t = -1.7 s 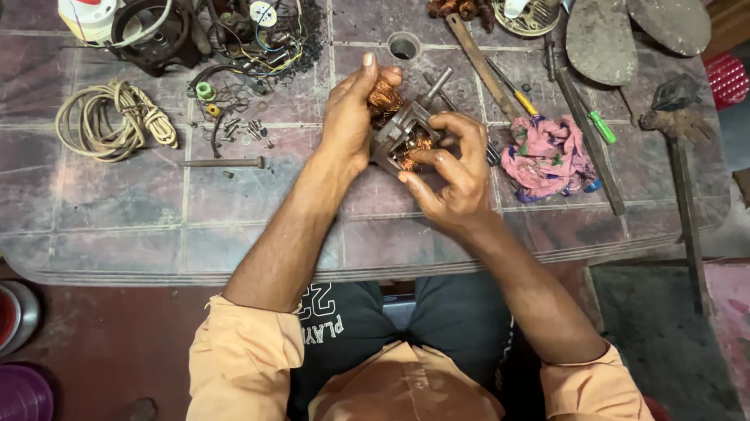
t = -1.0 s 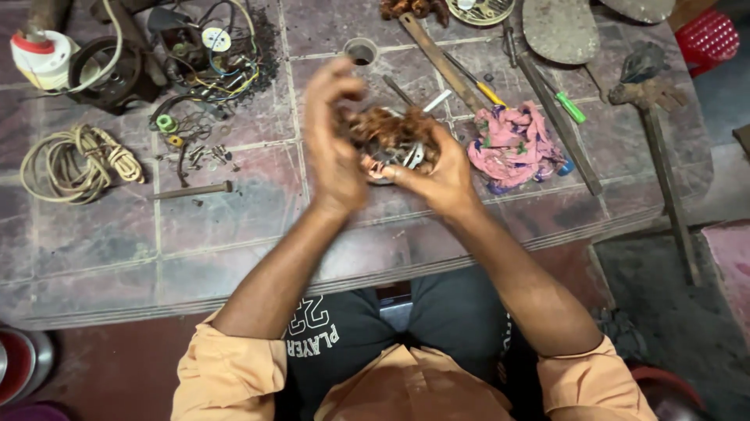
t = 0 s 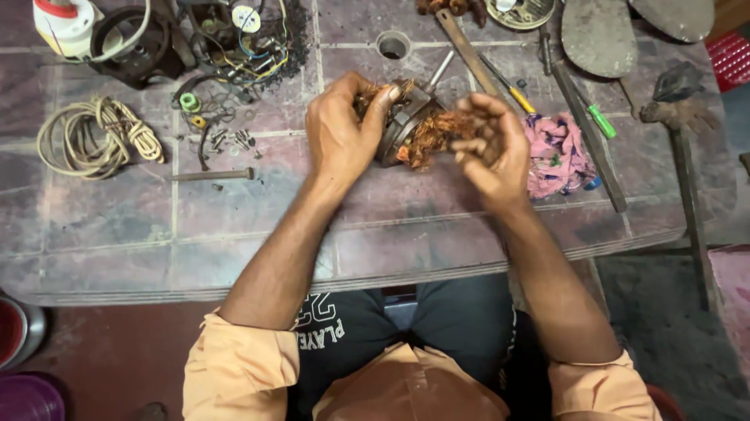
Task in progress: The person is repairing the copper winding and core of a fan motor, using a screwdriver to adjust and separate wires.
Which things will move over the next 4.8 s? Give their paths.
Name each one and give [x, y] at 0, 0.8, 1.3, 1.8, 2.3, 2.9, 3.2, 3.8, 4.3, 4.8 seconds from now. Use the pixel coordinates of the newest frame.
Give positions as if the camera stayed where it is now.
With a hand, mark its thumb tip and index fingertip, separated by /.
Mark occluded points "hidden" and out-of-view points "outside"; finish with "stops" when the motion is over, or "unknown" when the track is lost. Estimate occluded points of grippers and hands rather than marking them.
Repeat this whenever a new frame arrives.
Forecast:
fan motor core with copper windings: [405, 124] [418, 124] [424, 125] [425, 123] [414, 126] [420, 124] [419, 120] [423, 125] [403, 104] [407, 104]
left hand: [390, 90]/[369, 100] [406, 102]/[393, 113] [412, 105]/[397, 107] [434, 146]/[403, 140] [388, 126]/[398, 75] [434, 151]/[415, 83] [432, 140]/[410, 88] [430, 165]/[427, 83] [416, 129]/[389, 69] [413, 128]/[394, 70]
right hand: [464, 153]/[476, 96] [459, 129]/[462, 123] [468, 140]/[472, 110] [432, 154]/[443, 124] [445, 143]/[449, 105] [446, 107]/[444, 81] [468, 92]/[439, 84] [449, 147]/[443, 127] [443, 120]/[417, 125] [441, 120]/[421, 138]

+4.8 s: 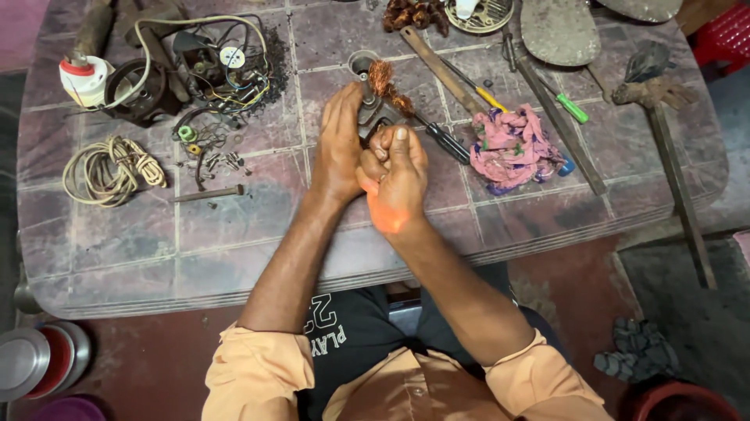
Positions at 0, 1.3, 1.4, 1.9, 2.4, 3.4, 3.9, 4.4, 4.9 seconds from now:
fan motor core with copper windings: [373, 117] [376, 125] [378, 126] [392, 138] [386, 151] [366, 126] [368, 133] [366, 136] [369, 143]
left hand: [384, 138]/[358, 88] [407, 155]/[353, 74] [407, 155]/[358, 77] [399, 161]/[368, 80] [377, 177]/[384, 107] [370, 148]/[335, 73] [338, 111]/[355, 96] [333, 100]/[327, 65] [341, 104]/[329, 66]
right hand: [404, 128]/[387, 146] [369, 128]/[372, 109] [378, 121]/[381, 116] [423, 169]/[423, 168] [401, 221]/[402, 207] [379, 126]/[403, 126] [373, 192]/[391, 196] [355, 180]/[371, 190] [368, 183]/[384, 192]

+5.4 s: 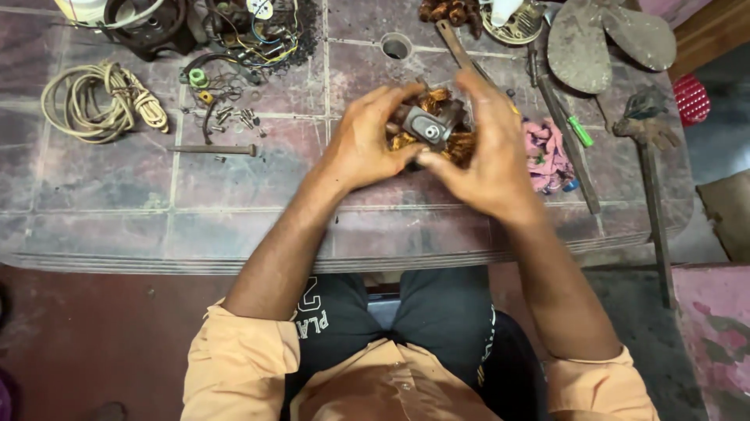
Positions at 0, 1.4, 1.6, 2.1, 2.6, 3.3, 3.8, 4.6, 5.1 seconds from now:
fan motor core with copper windings: [429, 126] [430, 128] [439, 130] [426, 150] [400, 156] [405, 150] [397, 142] [393, 135] [397, 132]
left hand: [421, 150]/[423, 85] [408, 114]/[398, 135] [408, 122]/[404, 145] [415, 214]/[411, 211] [428, 223]/[406, 212] [411, 140]/[391, 65] [388, 122]/[357, 57] [384, 119]/[357, 58] [385, 115]/[354, 59]
right hand: [423, 141]/[458, 80] [447, 84]/[457, 106] [453, 88]/[454, 99] [434, 157]/[442, 109] [426, 127]/[440, 100] [415, 196]/[422, 186] [431, 162]/[433, 157] [417, 135]/[422, 127] [460, 149]/[465, 137]

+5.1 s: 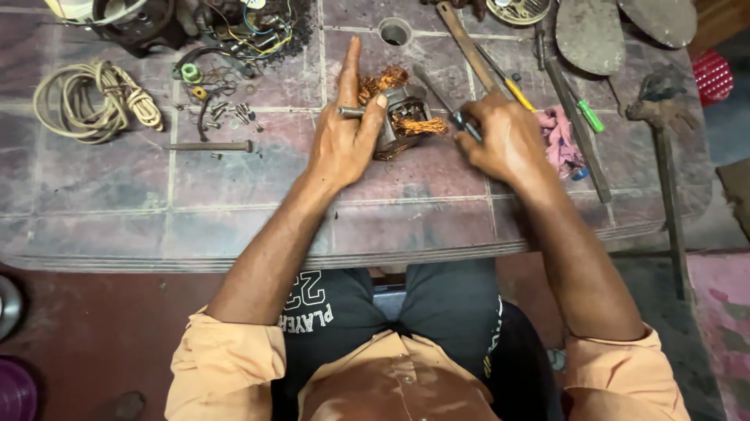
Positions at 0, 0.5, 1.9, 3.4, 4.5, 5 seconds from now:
fan motor core with copper windings: [394, 117] [391, 118] [389, 119] [380, 116] [326, 96] [377, 125]
black-handled flathead screwdriver: [455, 116] [485, 205] [415, 134] [433, 209] [529, 214] [423, 229]
left hand: [380, 99]/[346, 39] [384, 99]/[345, 56] [384, 105]/[341, 61] [388, 100]/[340, 49] [287, 67]/[258, 43] [385, 135]/[330, 74]
right hand: [462, 132]/[468, 118] [489, 224]/[490, 188] [409, 155]/[419, 133] [440, 234]/[436, 199] [567, 220]/[568, 192] [432, 256]/[427, 216]

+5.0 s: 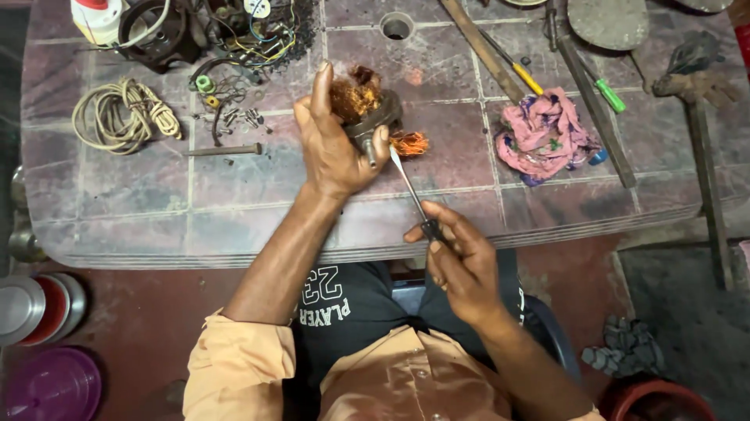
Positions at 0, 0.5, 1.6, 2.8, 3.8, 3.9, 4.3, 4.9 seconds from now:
fan motor core with copper windings: [370, 117] [383, 127] [334, 98] [357, 105] [360, 101] [357, 102] [380, 109] [370, 94]
black-handled flathead screwdriver: [424, 216] [428, 223] [461, 213] [529, 90] [472, 85] [422, 85] [404, 87] [403, 106]
left hand: [381, 126]/[320, 72] [407, 146]/[358, 86] [349, 99]/[287, 51] [391, 111]/[344, 15] [387, 102]/[358, 24] [377, 98]/[352, 19] [384, 118]/[385, 21] [380, 83]/[371, 5]
right hand: [433, 242]/[428, 203] [440, 239]/[428, 206] [462, 214]/[466, 198] [668, 65]/[563, 89] [568, 34]/[496, 107] [482, 55]/[435, 91] [393, 48]/[404, 107] [413, 52]/[405, 111]

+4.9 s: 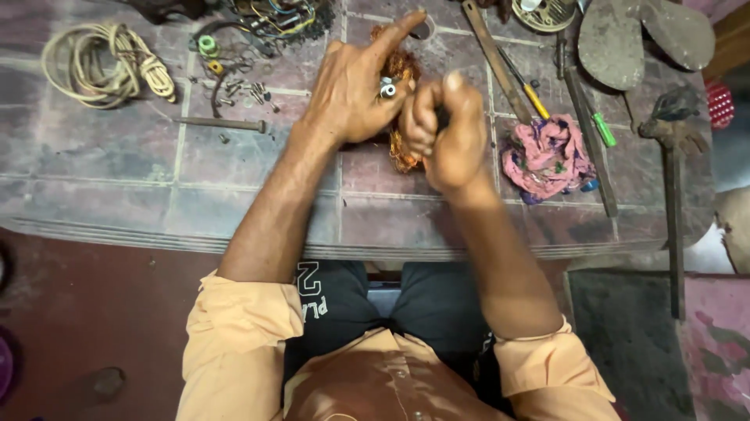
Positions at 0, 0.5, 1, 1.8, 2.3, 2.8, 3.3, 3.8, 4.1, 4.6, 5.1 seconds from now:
fan motor core with copper windings: [394, 96] [347, 74] [380, 100] [388, 99] [396, 93] [376, 104] [407, 135] [350, 90] [372, 108] [373, 103] [371, 97]
black-handled flathead screwdriver: [438, 118] [527, 200] [468, 108] [444, 135] [496, 117] [546, 99] [484, 129] [581, 148] [473, 92] [513, 100] [529, 114]
left hand: [406, 87]/[417, 7] [354, 61]/outside [404, 125]/[401, 22] [402, 101]/[408, 25] [402, 96]/[418, 27] [367, 115]/[403, 11] [402, 136]/[443, 45] [329, 68]/outside [362, 110]/[384, 1] [372, 103]/outside [371, 96]/outside
right hand: [464, 68]/[437, 123] [616, 201]/[540, 221] [556, 76]/[491, 126] [475, 121]/[443, 150] [458, 190]/[468, 225] [669, 65]/[578, 110] [546, 74]/[506, 138] [698, 128]/[620, 153] [551, 42]/[507, 81] [662, 56]/[553, 106] [666, 73]/[559, 127]

